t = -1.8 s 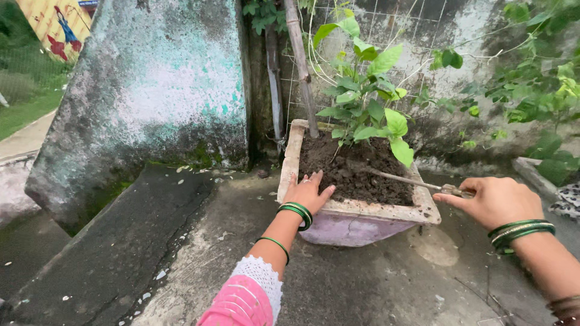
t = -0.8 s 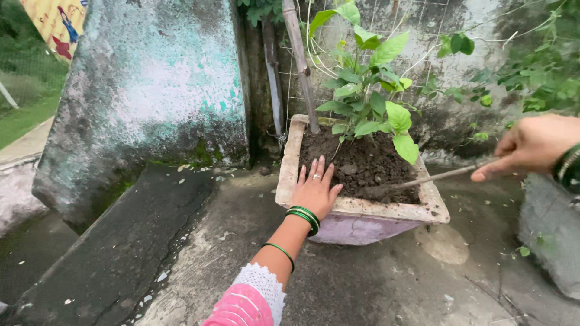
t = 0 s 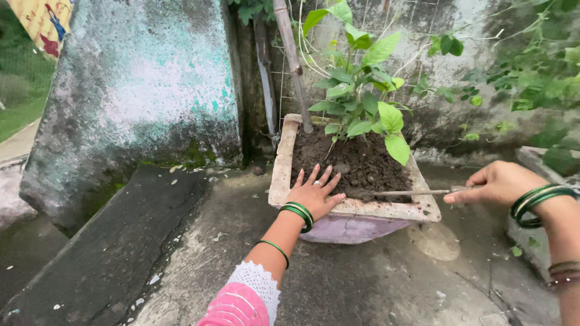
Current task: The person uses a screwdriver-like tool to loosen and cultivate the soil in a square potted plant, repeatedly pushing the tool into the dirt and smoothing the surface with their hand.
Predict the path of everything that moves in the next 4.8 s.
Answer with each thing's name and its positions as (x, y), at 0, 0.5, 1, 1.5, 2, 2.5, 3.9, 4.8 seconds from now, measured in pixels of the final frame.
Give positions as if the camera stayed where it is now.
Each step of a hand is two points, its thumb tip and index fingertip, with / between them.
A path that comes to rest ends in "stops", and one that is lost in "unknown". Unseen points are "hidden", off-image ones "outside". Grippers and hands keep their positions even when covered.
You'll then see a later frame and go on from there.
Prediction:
long screwdriver-like digging tool: (421, 192) (425, 199) (479, 200) (449, 196) (457, 200) (457, 201) (426, 197) (424, 199)
left hand: (342, 197)/(338, 174) (342, 195)/(330, 167) (342, 194)/(334, 163) (342, 194)/(331, 168) (342, 193)/(329, 168) (340, 184)/(328, 168) (339, 175)/(318, 159) (335, 170)/(319, 161)
right hand: (452, 201)/(474, 204) (462, 218)/(483, 224) (512, 219)/(561, 216) (466, 211)/(502, 209) (472, 218)/(502, 205) (483, 220)/(516, 215) (456, 215)/(482, 206) (447, 214)/(471, 203)

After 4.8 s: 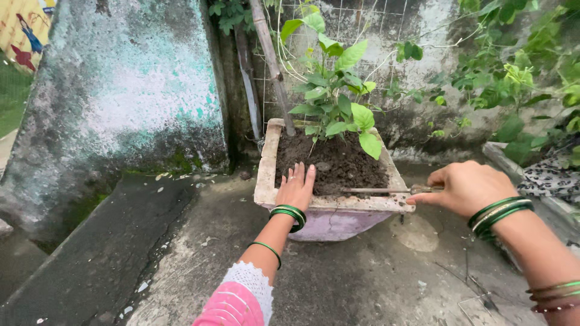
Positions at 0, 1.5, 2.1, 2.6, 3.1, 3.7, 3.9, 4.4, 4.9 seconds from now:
long screwdriver-like digging tool: (391, 190) (411, 173) (402, 188) (438, 187) (416, 197) (450, 180) (458, 187) (416, 164) (434, 189)
left hand: (314, 170)/(299, 163) (327, 191)/(314, 170) (328, 194)/(312, 173) (329, 194)/(317, 173) (363, 211)/(356, 185) (359, 191)/(341, 171) (365, 205)/(356, 180) (372, 206)/(364, 183) (383, 205)/(373, 183)
right hand: (411, 202)/(433, 192) (434, 192)/(461, 177) (419, 203)/(442, 187) (465, 202)/(500, 197) (431, 212)/(456, 202) (479, 200)/(517, 189) (493, 202)/(536, 197) (436, 167)/(466, 149) (451, 198)/(484, 194)

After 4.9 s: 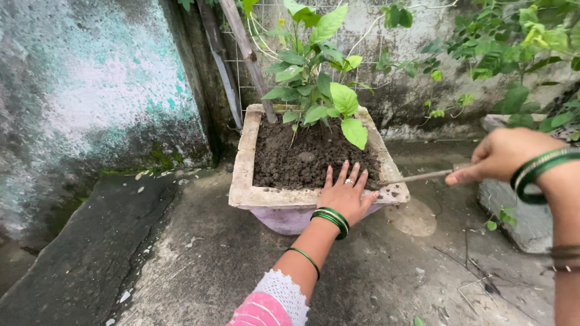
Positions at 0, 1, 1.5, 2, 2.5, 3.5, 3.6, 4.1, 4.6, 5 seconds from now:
long screwdriver-like digging tool: (430, 175) (426, 187) (404, 180) (407, 167) (452, 175) (422, 183) (418, 181) (410, 151) (379, 142) (377, 149)
left hand: (376, 194)/(364, 170) (352, 181)/(338, 157) (365, 183)/(355, 154) (362, 189)/(349, 156) (346, 183)/(327, 157) (343, 185)/(322, 160) (343, 186)/(323, 159) (340, 188)/(332, 163) (369, 180)/(359, 155) (371, 178)/(353, 153)
right hand: (451, 185)/(487, 177) (450, 206)/(450, 191) (437, 194)/(431, 181) (438, 187)/(439, 175) (491, 193)/(488, 180) (446, 194)/(450, 187) (438, 194)/(440, 184) (436, 177)/(438, 169) (391, 152)/(394, 156) (383, 170)/(390, 166)

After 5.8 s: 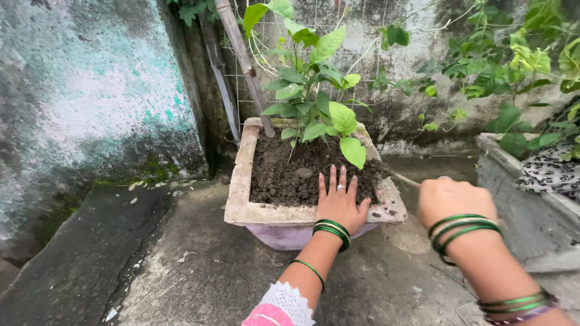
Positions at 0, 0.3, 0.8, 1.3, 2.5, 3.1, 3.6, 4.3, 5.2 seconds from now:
long screwdriver-like digging tool: (408, 181) (381, 180) (379, 182) (411, 197) (387, 197) (413, 190) (376, 174) (369, 173) (379, 192)
right hand: (434, 199)/(434, 201) (397, 191)/(400, 195) (388, 198)/(392, 194) (443, 220)/(435, 207) (403, 231)/(399, 208) (439, 217)/(437, 206) (385, 193)/(389, 190) (372, 194)/(378, 186) (388, 208)/(391, 208)

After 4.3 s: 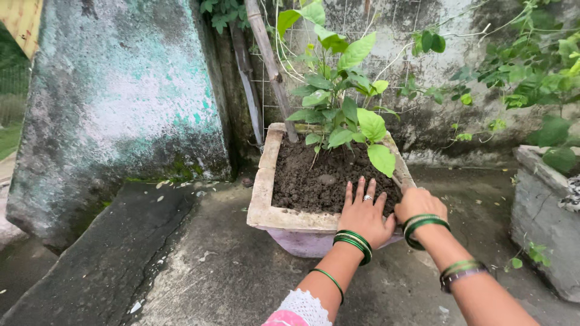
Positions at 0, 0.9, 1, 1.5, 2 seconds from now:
long screwdriver-like digging tool: (398, 183) (409, 205) (402, 198) (441, 213) (421, 217)
right hand: (400, 206)/(406, 197) (419, 222)/(422, 222) (416, 217)/(420, 218) (477, 244)/(464, 223) (437, 238)/(440, 239)

